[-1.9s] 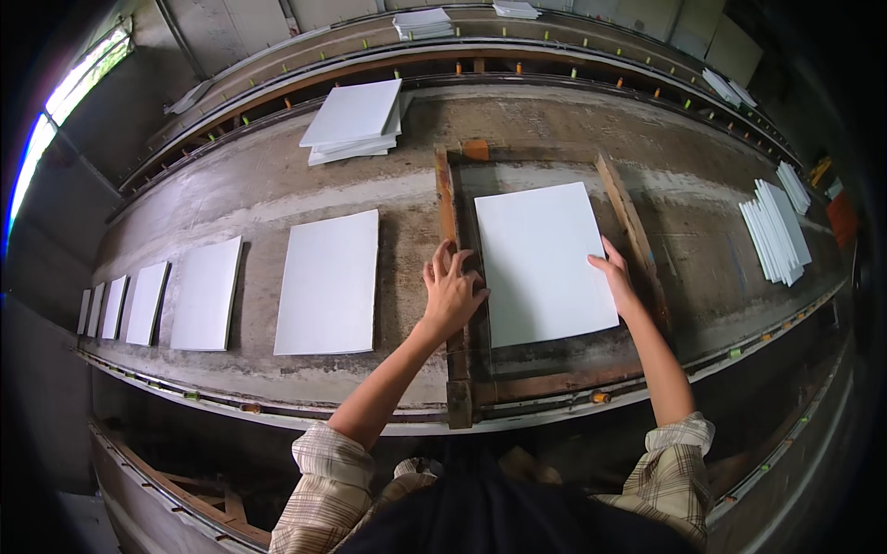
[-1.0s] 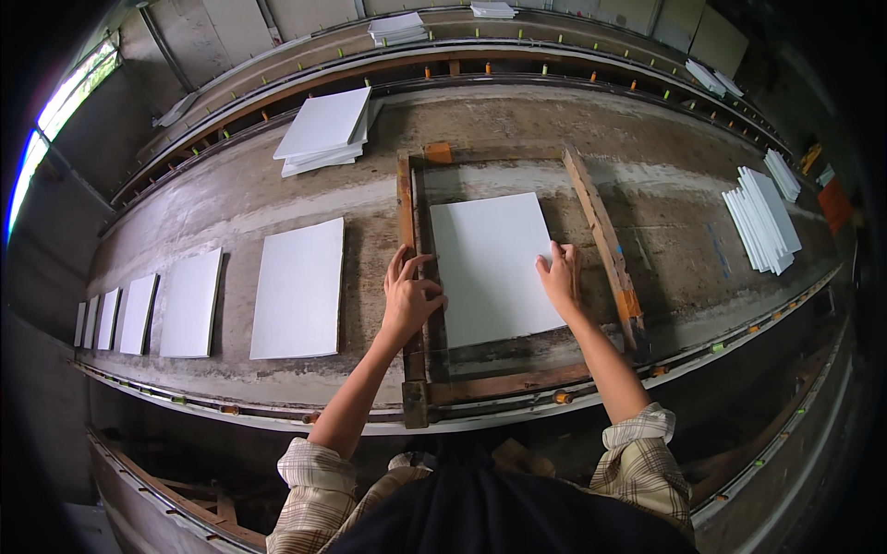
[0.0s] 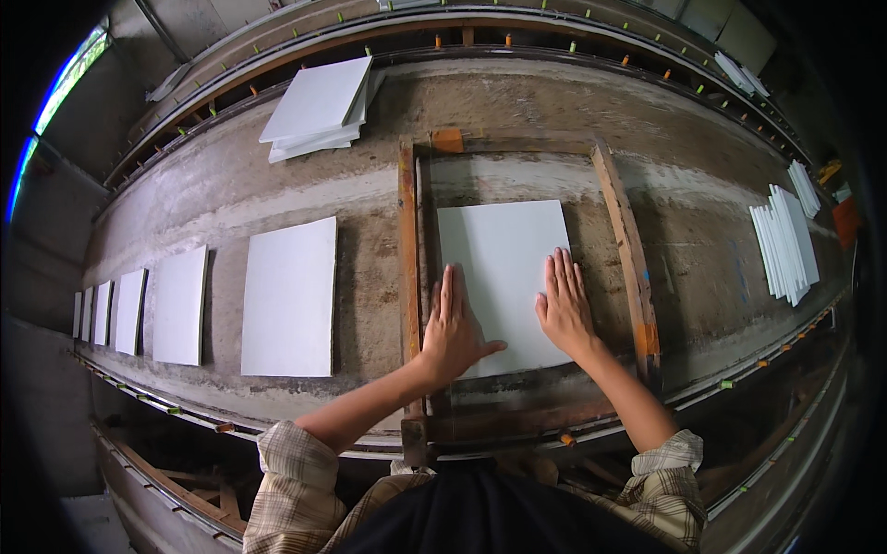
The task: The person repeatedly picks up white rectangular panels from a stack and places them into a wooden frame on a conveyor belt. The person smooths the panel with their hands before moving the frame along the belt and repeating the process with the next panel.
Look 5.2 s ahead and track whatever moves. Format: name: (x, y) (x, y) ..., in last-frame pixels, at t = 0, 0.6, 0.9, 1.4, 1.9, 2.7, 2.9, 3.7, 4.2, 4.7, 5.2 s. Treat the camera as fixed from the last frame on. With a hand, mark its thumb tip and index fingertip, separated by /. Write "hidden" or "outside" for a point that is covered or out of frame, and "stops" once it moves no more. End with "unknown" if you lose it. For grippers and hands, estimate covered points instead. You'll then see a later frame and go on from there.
wooden frame: (520, 281) (520, 281) (520, 281) (520, 281) (520, 281) (527, 276) (534, 272) (638, 242) (666, 267) (678, 281) (685, 278)
left hand: (504, 345)/(461, 278) (516, 265)/(478, 197) (501, 272)/(460, 231) (530, 359)/(508, 295) (489, 231)/(470, 196) (429, 311)/(405, 261) (430, 306)/(420, 249) (580, 264)/(582, 226) (608, 291)/(622, 272) (618, 319)/(635, 295) (647, 311)/(652, 288)
right hand: (541, 295)/(554, 257) (503, 230)/(493, 202) (528, 242)/(540, 211) (521, 335)/(518, 292) (518, 207)/(529, 181) (619, 298)/(648, 256) (625, 296)/(650, 248) (696, 272)/(711, 242) (720, 294)/(732, 268) (737, 312)/(750, 293) (739, 310)/(751, 292)

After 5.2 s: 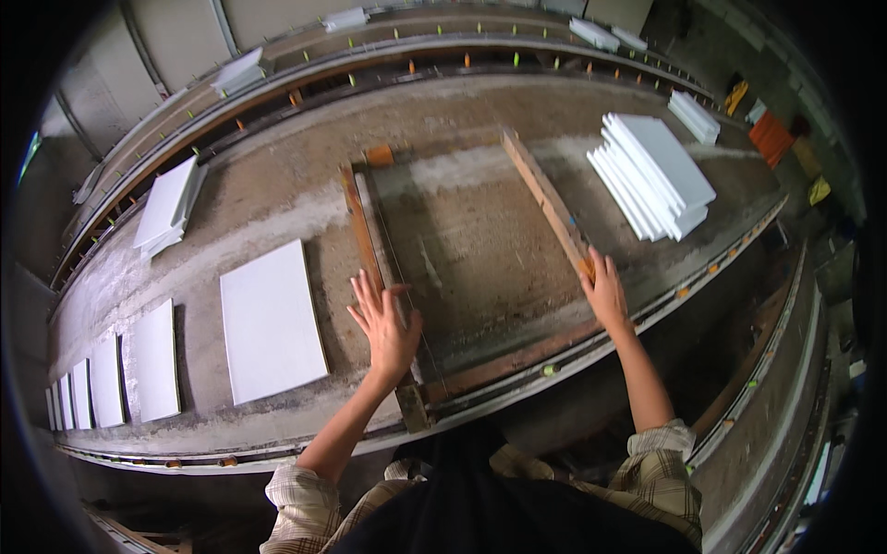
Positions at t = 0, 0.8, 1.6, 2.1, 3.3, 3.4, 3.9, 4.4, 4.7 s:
white rectangular panel: (665, 162) (665, 162) (681, 151) (584, 174) (455, 259) (453, 261) stops
left hand: (410, 313)/(401, 289) (654, 215)/(645, 186) (657, 206)/(635, 177) (546, 197)/(509, 164) (397, 286)/(393, 284) (399, 287)/(396, 284) (397, 288)/(396, 286) (398, 289)/(396, 289) (405, 291)/(399, 286)
right hand: (583, 273)/(594, 248) (689, 205)/(701, 190) (716, 180)/(728, 170) (644, 205)/(649, 170) (492, 240)/(501, 218) (490, 240)/(500, 218) (490, 244)/(502, 221) stops

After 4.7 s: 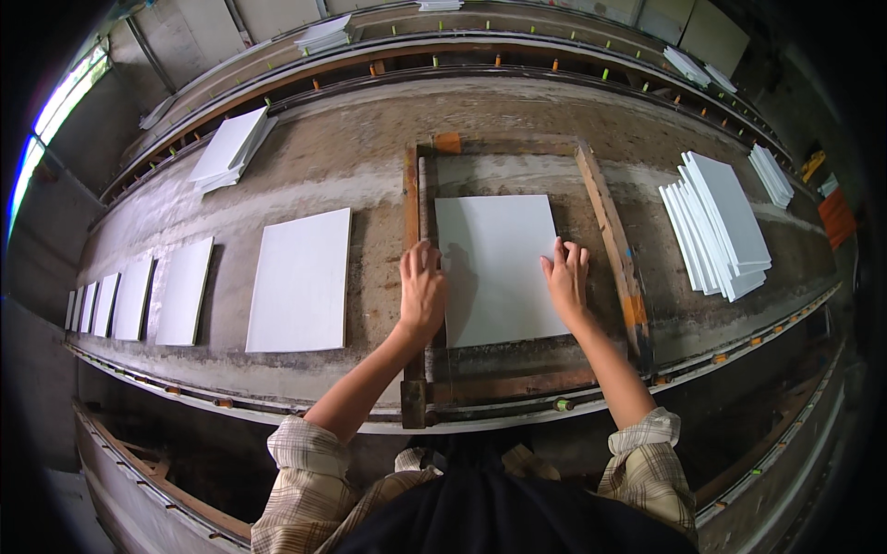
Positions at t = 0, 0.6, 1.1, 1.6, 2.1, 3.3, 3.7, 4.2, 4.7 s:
wooden frame: (514, 266) (514, 266) (514, 266) (514, 266) (514, 266) (514, 266) (522, 259) (569, 192) (761, 189)
left hand: (446, 283)/(442, 276) (499, 242)/(467, 201) (483, 200)/(448, 183) (503, 283)/(466, 244) (531, 278)/(497, 222) (494, 321)/(474, 270) (416, 305)/(414, 263) (419, 259)/(421, 242) (701, 198)/(719, 197)
right hand: (544, 259)/(559, 239) (512, 242)/(510, 212) (514, 191)/(532, 176) (521, 251)/(539, 222) (511, 249)/(506, 216) (563, 299)/(567, 256) (616, 294)/(633, 253) (673, 253)/(695, 219) (780, 276)/(798, 263)

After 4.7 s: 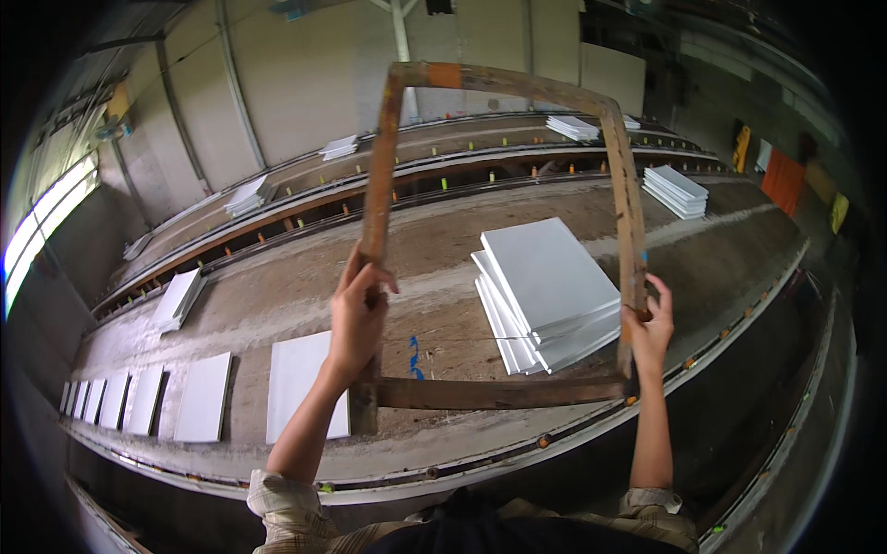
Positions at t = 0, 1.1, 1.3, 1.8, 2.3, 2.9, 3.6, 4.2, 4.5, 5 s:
wooden frame: (502, 235) (672, 262) (659, 273) (662, 264) stops
stack of white panels: (546, 298) (546, 298) (546, 298) (546, 298) (545, 296) (548, 300) (551, 290) (535, 273) (412, 241) (286, 292)
white rectangular panel: (547, 274) (547, 274) (547, 274) (547, 274) (547, 274) (548, 277) (550, 266) (534, 243) (405, 211) (274, 270)
left hand: (377, 296)/(385, 288) (625, 259)/(628, 258) (617, 274)/(621, 272) (637, 269)/(627, 249) (493, 297)/(466, 287) (515, 363)/(504, 359) (512, 337)/(509, 344) (496, 320)/(485, 324) (378, 301)/(373, 304) (271, 341)/(265, 344)
right hand: (624, 309)/(648, 277) (726, 286)/(728, 283) (713, 287)/(714, 286) (699, 251)/(698, 243) (603, 285)/(597, 280) (639, 309)/(619, 320) (615, 304)/(608, 312) (607, 294)/(596, 299) (495, 253)/(492, 257) (330, 291)/(352, 289)

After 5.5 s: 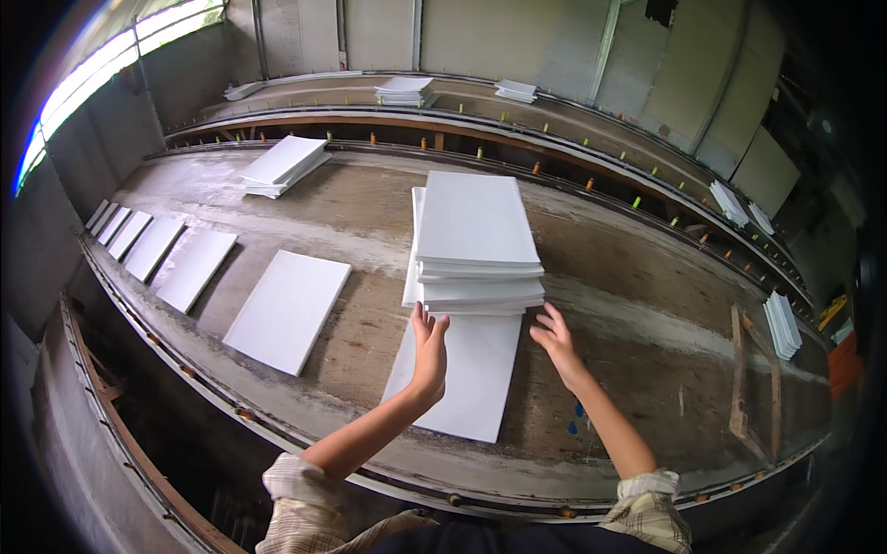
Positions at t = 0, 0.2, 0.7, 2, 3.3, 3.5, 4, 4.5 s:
wooden frame: (757, 384) (757, 384) (757, 384) (761, 376) (618, 363) (620, 373) (614, 378) (628, 395)
left hand: (443, 319)/(425, 302) (520, 372)/(497, 328) (710, 469)/(717, 456) (726, 421)/(716, 389) (545, 448)/(526, 400) (539, 466)/(526, 417) (544, 432)/(528, 389) (546, 444)/(535, 404)
right hand: (534, 330)/(542, 308) (572, 407)/(571, 370) (751, 471)/(757, 459) (772, 434)/(783, 423) (671, 418)/(687, 397) (668, 429)/(684, 407) (668, 413)/(686, 392) (678, 432)/(695, 414)

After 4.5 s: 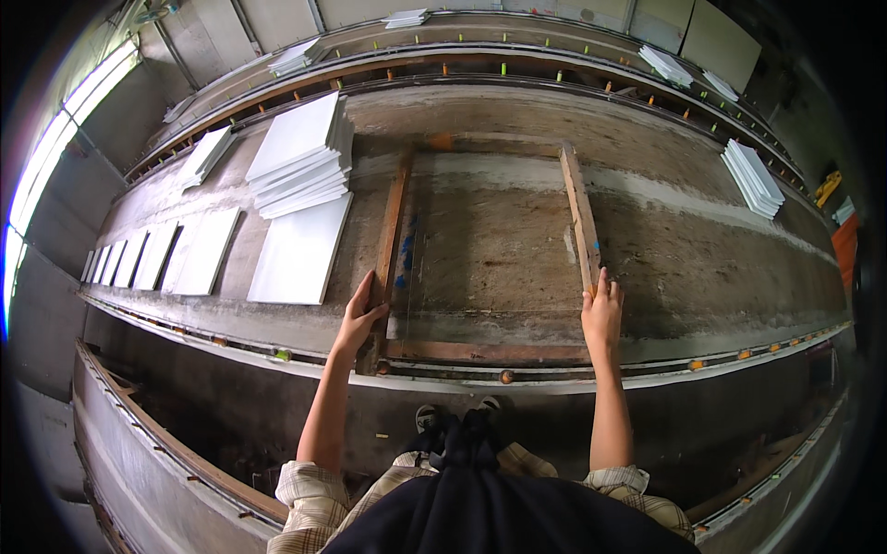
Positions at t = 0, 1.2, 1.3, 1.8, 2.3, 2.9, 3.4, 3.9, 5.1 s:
white rectangular panel: (294, 136) (299, 135) (296, 136) (287, 127) (413, 141) (485, 245) (480, 248) (478, 250) (472, 251)
left hand: (388, 308)/(373, 270) (273, 187)/(267, 179) (267, 182)/(265, 177) (263, 165)/(261, 161) (351, 226)/(350, 183) (415, 276)/(413, 262) (417, 276)/(411, 272) (415, 278)/(413, 273) (476, 276)/(440, 222)
right hand: (588, 293)/(607, 269) (351, 153)/(357, 138) (348, 155)/(351, 139) (344, 127)/(358, 112) (479, 135)/(502, 116) (525, 234)/(536, 212) (520, 236)/(532, 214) (515, 241)/(531, 222) (494, 245)/(507, 215)

